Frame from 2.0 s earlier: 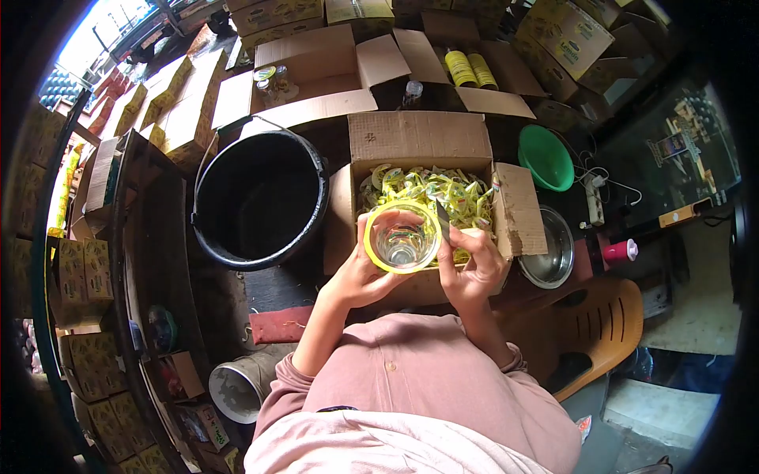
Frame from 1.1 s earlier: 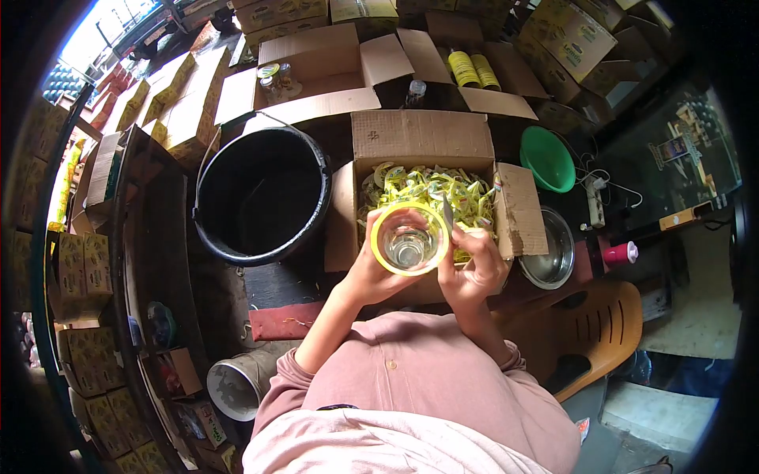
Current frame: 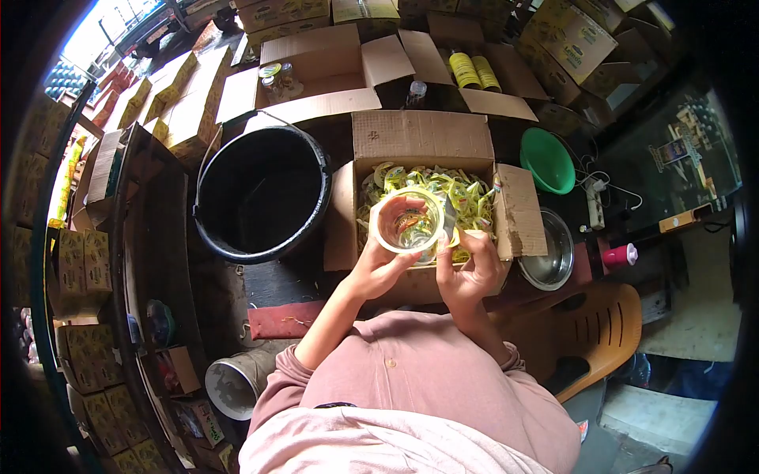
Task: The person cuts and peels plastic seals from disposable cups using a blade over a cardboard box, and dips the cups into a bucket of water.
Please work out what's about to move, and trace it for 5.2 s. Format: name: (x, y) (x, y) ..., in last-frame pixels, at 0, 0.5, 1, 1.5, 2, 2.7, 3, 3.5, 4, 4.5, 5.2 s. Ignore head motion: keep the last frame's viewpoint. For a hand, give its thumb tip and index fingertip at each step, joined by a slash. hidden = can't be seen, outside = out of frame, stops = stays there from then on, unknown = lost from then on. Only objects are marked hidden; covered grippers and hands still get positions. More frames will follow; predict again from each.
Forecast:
clear plastic cup with yellow rim: (410, 223) (410, 234) (413, 241) (413, 245) (416, 249) (412, 242) (411, 234) (418, 248) (417, 245) (412, 244) (409, 245)
yellow plastic seal strip: (455, 238) (460, 245) (467, 244) (473, 241) (471, 244) (470, 249) (464, 253) (464, 247) (467, 248) (464, 250) (458, 251)
left hand: (422, 254)/(404, 196) (428, 266)/(405, 202) (425, 274)/(410, 208) (427, 278)/(417, 216) (426, 284)/(419, 220) (424, 280)/(409, 214) (430, 268)/(411, 207) (429, 275)/(420, 217) (428, 277)/(423, 219) (422, 277)/(423, 222) (427, 273)/(420, 223)

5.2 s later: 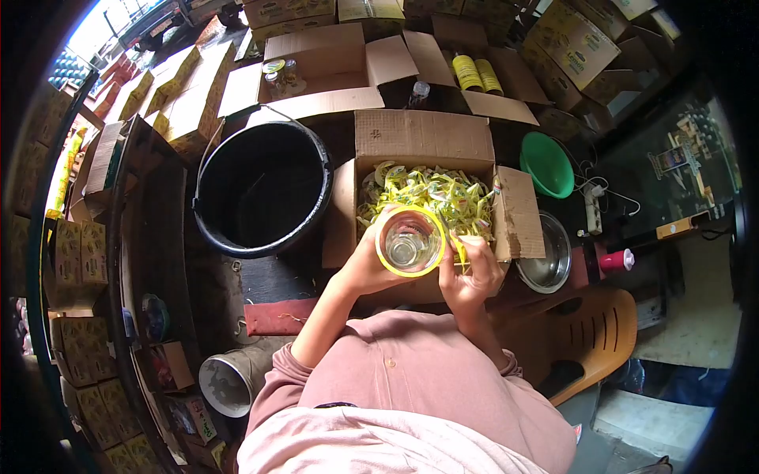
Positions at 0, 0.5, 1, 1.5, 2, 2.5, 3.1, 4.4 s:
clear plastic cup with yellow rim: (410, 242) (420, 254) (409, 229) (420, 242) (420, 244) (417, 230) (409, 217) (418, 233)
small metal blade: (447, 225) (452, 223) (454, 224) (458, 220) (457, 220) (452, 204) (445, 212) (459, 203)
yellow plastic seal strip: (459, 249) (466, 247) (468, 247) (468, 245) (473, 242) (478, 225) (466, 235) (481, 226)
left hand: (428, 271)/(422, 220) (431, 279)/(432, 229) (429, 260)/(412, 202) (430, 269)/(423, 216) (429, 273)/(426, 219) (434, 264)/(423, 205) (427, 243)/(407, 192) (430, 259)/(420, 206)
right hand: (447, 242)/(452, 236) (448, 240)/(458, 240) (449, 240)/(458, 240) (454, 239)/(460, 233) (456, 239)/(462, 236) (447, 227)/(458, 220) (443, 228)/(448, 224) (455, 226)/(461, 222)

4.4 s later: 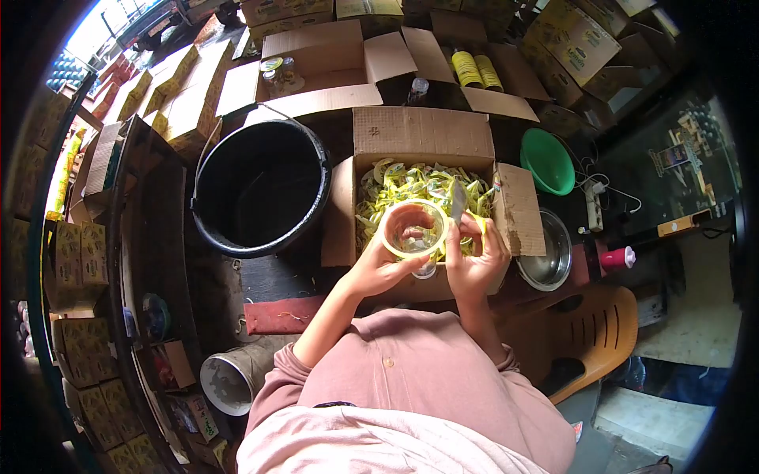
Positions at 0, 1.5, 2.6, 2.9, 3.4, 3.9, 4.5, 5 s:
clear plastic cup with yellow rim: (416, 232) (413, 228) (413, 234) (415, 240) (413, 238) (411, 237) (418, 248) (412, 226)
small metal blade: (458, 201) (453, 226) (449, 214) (453, 210) (451, 231) (448, 228) (452, 217) (447, 219)
yellow plastic seal strip: (480, 225) (477, 250) (467, 239) (476, 232) (472, 254) (466, 253) (474, 243) (470, 243)
left hand: (428, 259)/(418, 205) (429, 257)/(409, 203) (422, 261)/(410, 212) (427, 270)/(416, 214) (432, 267)/(416, 213) (427, 267)/(414, 215) (430, 276)/(425, 220) (418, 251)/(409, 199)
right hand: (454, 225)/(460, 221) (447, 243)/(455, 241) (449, 236)/(453, 227) (450, 231)/(457, 225) (446, 249)/(454, 245) (445, 247)/(453, 243) (452, 239)/(462, 235) (447, 238)/(453, 235)

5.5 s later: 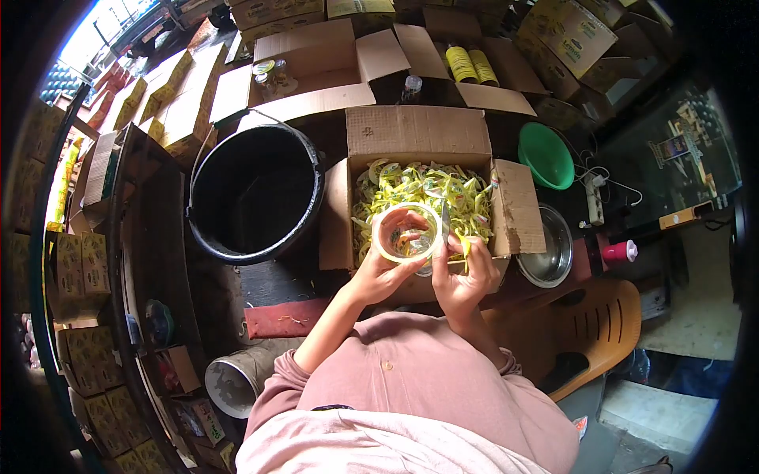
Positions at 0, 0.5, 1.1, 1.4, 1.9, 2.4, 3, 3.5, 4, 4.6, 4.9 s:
clear plastic cup with yellow rim: (409, 235) (407, 241) (395, 246) (393, 234) (399, 239) (400, 241) (402, 242) (412, 254) (416, 255) (424, 249) (428, 256)
small metal blade: (445, 222) (460, 212) (442, 216) (444, 218) (441, 220) (446, 223) (445, 231) (437, 216) (471, 220) (460, 227) (463, 222)
yellow plastic seal strip: (465, 246) (481, 232) hidden hidden hidden hidden hidden hidden hidden hidden hidden
left hand: (425, 263)/(405, 208) (413, 265)/(410, 213) (385, 256)/(397, 208) (411, 256)/(389, 203) (423, 267)/(397, 209) (424, 270)/(399, 210) (420, 271)/(400, 211) (424, 282)/(413, 223) (404, 257)/(417, 216) (430, 279)/(418, 220) (438, 288)/(423, 226)
right hand: (443, 241)/(451, 239) (456, 231)/(463, 231) (449, 227)/(453, 205) (442, 239)/(450, 225) (436, 242)/(444, 231) (441, 245)/(449, 236) (440, 253)/(449, 246) (447, 240)/(448, 225) (464, 246)/(474, 230) (457, 254)/(466, 242) (464, 248)/(472, 237)

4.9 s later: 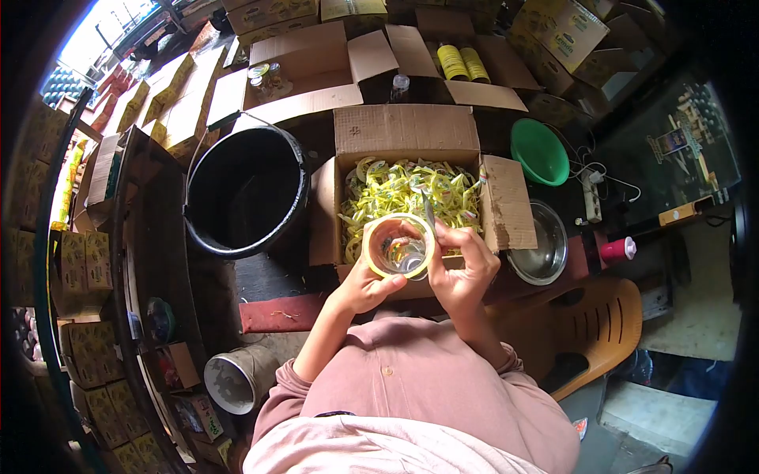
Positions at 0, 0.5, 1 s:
clear plastic cup with yellow rim: (398, 248) (413, 245) (422, 240)
small metal blade: (429, 212) (455, 229) (468, 198)
left hand: (407, 279)/(394, 218) (421, 283)/(409, 215) (427, 279)/(420, 208)
right hand: (432, 238)/(438, 227) (455, 248)/(463, 238) (464, 222)/(474, 208)

